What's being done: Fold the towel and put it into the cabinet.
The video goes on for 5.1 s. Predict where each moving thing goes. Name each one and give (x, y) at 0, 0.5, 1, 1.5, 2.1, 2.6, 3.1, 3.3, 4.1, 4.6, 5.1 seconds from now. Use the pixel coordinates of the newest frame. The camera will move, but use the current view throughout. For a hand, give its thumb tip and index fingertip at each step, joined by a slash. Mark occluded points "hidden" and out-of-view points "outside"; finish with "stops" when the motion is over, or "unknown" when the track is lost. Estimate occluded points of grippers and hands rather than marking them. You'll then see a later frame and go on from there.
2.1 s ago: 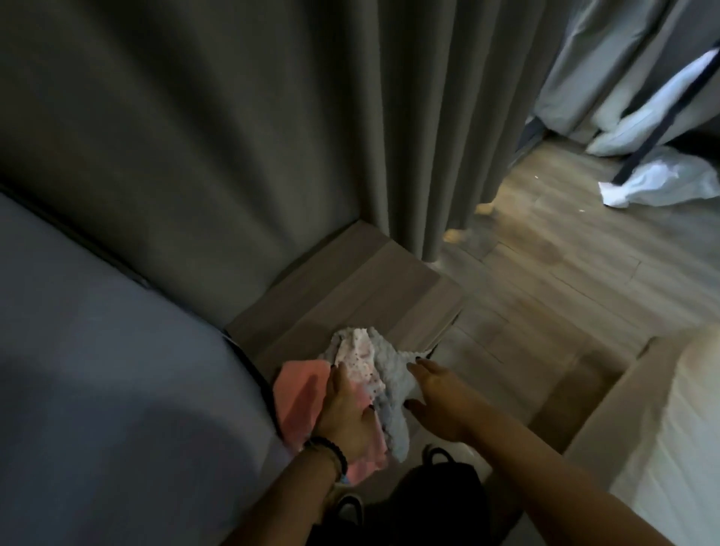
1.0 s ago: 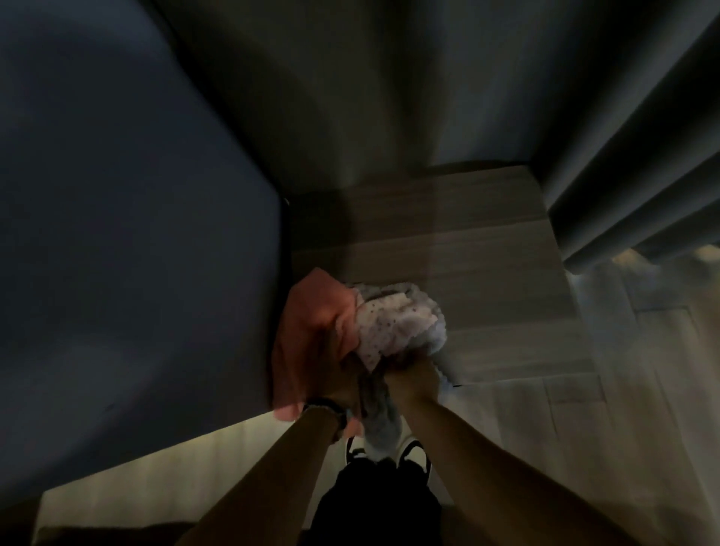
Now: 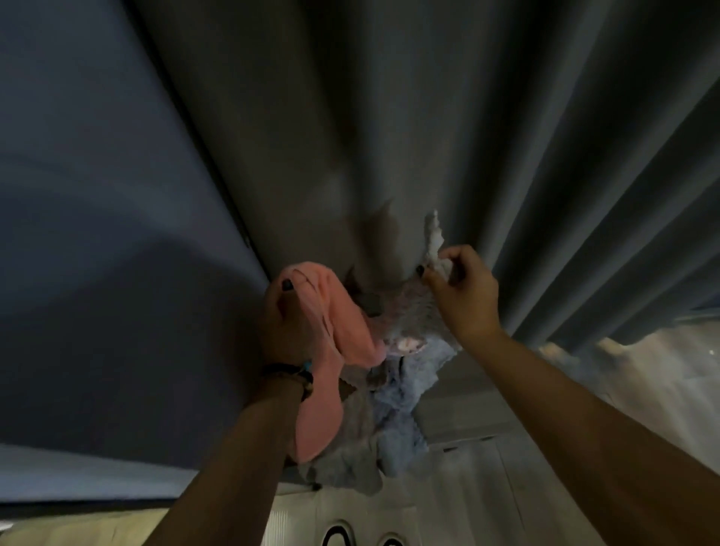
pink towel: (324, 349) (298, 366) outside outside outside outside outside outside outside outside outside
fluffy gray towel: (413, 304) (427, 479) outside outside outside outside outside outside outside outside outside
left hand: (289, 286)/(289, 274) (245, 270)/(261, 275) outside outside outside outside outside outside outside outside outside
right hand: (424, 271)/(436, 261) (318, 345)/(333, 289) outside outside outside outside outside outside outside outside outside

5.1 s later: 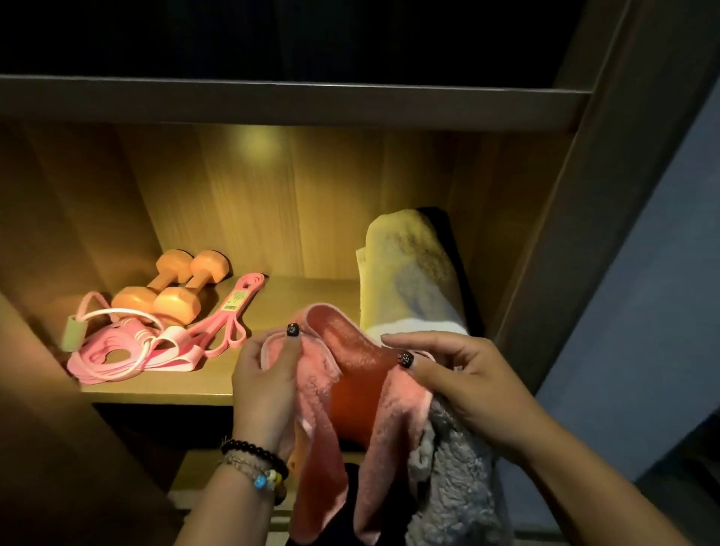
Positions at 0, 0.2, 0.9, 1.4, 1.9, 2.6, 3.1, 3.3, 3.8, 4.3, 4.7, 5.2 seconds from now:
pink towel: (349, 411) (342, 413) (263, 390) (341, 419) (314, 513) outside outside outside (283, 440) (309, 398) (311, 400) (289, 398)
fluffy gray towel: (456, 478) (430, 471) (326, 409) (458, 464) outside outside outside outside outside (515, 497) (497, 487) (443, 452)
left hand: (299, 332)/(293, 326) (312, 333)/(294, 313) (279, 400)/(269, 345) (318, 396)/(302, 378) (305, 449)/(308, 435) (270, 494)/(274, 466) (297, 542)/(298, 476) (295, 513)/(304, 500) (247, 281)/(253, 261) (178, 295)/(192, 287) (181, 304)/(188, 309) (175, 307)/(163, 288)
right hand: (407, 361)/(385, 339) (394, 354)/(374, 329) (293, 282)/(319, 309) (401, 349)/(406, 318) outside/(358, 508) (310, 503)/(313, 513) (333, 465)/(334, 478) (328, 471)/(331, 478) (336, 478)/(367, 482) (451, 348)/(456, 345) (454, 334)/(459, 331) (418, 328)/(423, 322)

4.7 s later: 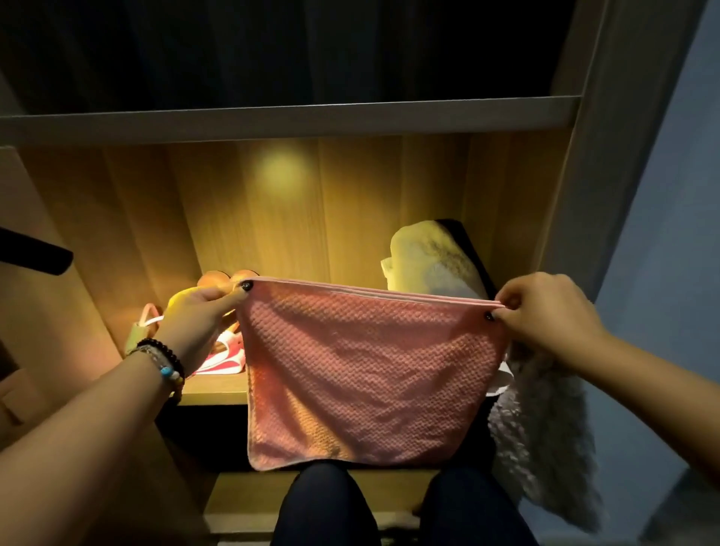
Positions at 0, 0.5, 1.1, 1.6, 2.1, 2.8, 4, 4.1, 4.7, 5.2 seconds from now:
pink towel: (366, 371) (347, 369) (342, 370) (355, 386) (362, 398) (361, 385) (295, 349) (288, 334) (311, 536) outside
fluffy gray towel: (546, 439) (494, 408) (470, 415) (461, 432) (463, 432) (486, 439) (432, 364) (420, 355) outside outside
left hand: (250, 291)/(255, 296) (243, 295)/(231, 281) (272, 291)/(279, 296) (332, 297)/(360, 290) (363, 271)/(375, 283) (337, 292)/(344, 290) (242, 276)/(240, 271) (232, 280)/(228, 272) outside/(240, 541) outside
right hand: (488, 307)/(492, 305) (457, 300)/(461, 294) (434, 306)/(419, 306) (370, 314)/(370, 329) (392, 301)/(400, 312) (409, 331)/(422, 334) (336, 281)/(350, 272) (335, 281)/(347, 275) outside outside

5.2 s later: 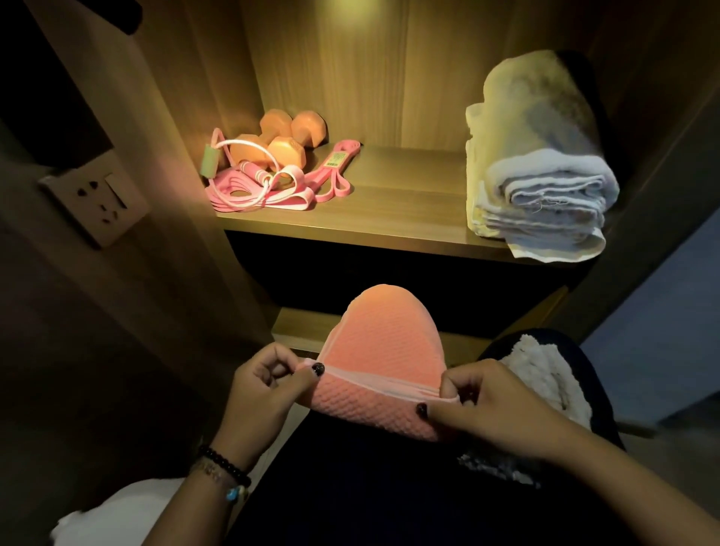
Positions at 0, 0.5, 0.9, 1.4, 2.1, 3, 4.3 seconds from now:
pink towel: (380, 366) (380, 354) (380, 351) (380, 341) (377, 348) (379, 341) (394, 332)
left hand: (319, 372)/(304, 379) (324, 354)/(312, 352) (339, 382)/(357, 372) (344, 371)/(349, 343) (352, 338)/(331, 339) (356, 371)/(360, 344) (382, 344)/(387, 304)
right hand: (420, 411)/(454, 426) (423, 378)/(433, 377) (417, 408)/(397, 386) (407, 396)/(407, 368) (410, 347)/(425, 368) (404, 401)/(404, 345) (432, 313)/(444, 321)

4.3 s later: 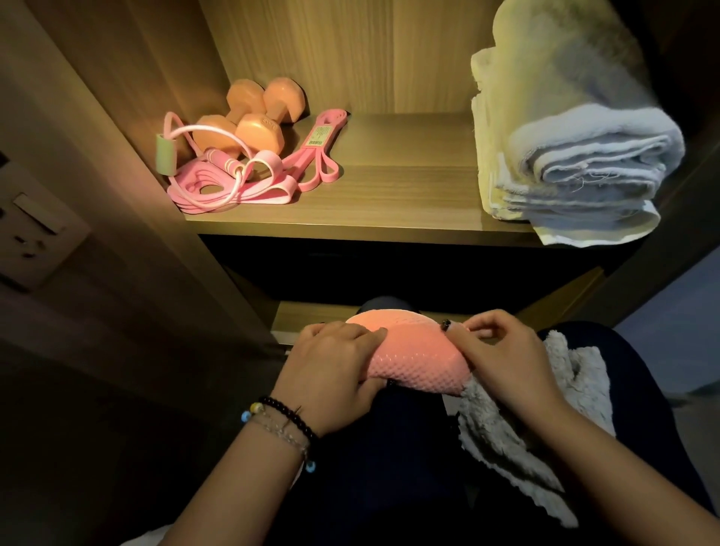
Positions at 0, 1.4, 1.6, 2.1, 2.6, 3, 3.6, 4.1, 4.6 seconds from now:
pink towel: (405, 351) (414, 308) (417, 322) (405, 242) (403, 187) (406, 189) (423, 122) (427, 102) (426, 102)
fluffy gray towel: (534, 428) (524, 418) (528, 406) (516, 320) (464, 255) (482, 247) (459, 222) (448, 197) (456, 206)
left hand: (392, 369)/(393, 317) (409, 335)/(430, 303) (407, 346)/(416, 305) (391, 257)/(392, 243) (385, 212)/(404, 174) (396, 227)/(413, 182) (439, 143)/(431, 122) (442, 128)/(435, 97) (413, 150)/(393, 107)
right hand: (448, 324)/(463, 332) (447, 289)/(440, 311) (462, 297)/(445, 304) (432, 225)/(434, 214) (426, 165)/(438, 180) (456, 198)/(463, 188) (427, 189)/(430, 175) (420, 191)/(420, 187) (430, 183)/(427, 173)

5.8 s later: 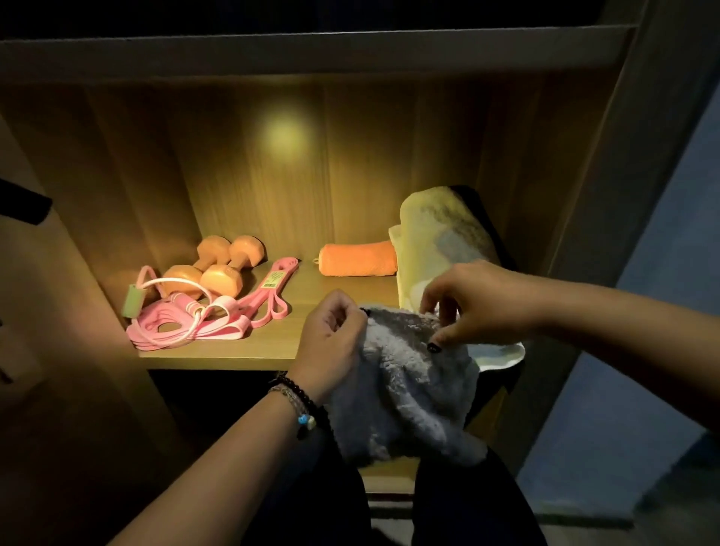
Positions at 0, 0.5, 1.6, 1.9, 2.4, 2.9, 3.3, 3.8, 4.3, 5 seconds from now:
fluffy gray towel: (403, 388) (415, 395) (372, 418) (377, 424) (392, 453) (397, 446) (333, 432) (286, 367) (281, 332) (303, 470)
left hand: (364, 315)/(360, 324) (332, 363)/(330, 348) (346, 368)/(356, 366) (352, 374)/(353, 362) (378, 384)/(383, 368) (399, 392)/(387, 372) (298, 373)/(299, 338) (226, 307)/(246, 280) (221, 277)/(220, 255) (244, 522)/(243, 509)
right hand: (426, 344)/(426, 325) (461, 323)/(469, 339) (435, 405)/(380, 372) (419, 401)/(396, 375) (408, 393)/(409, 380) (395, 376)/(408, 371) (371, 389)/(389, 398) (344, 297)/(348, 295) (328, 259)/(315, 248) (357, 493)/(362, 489)

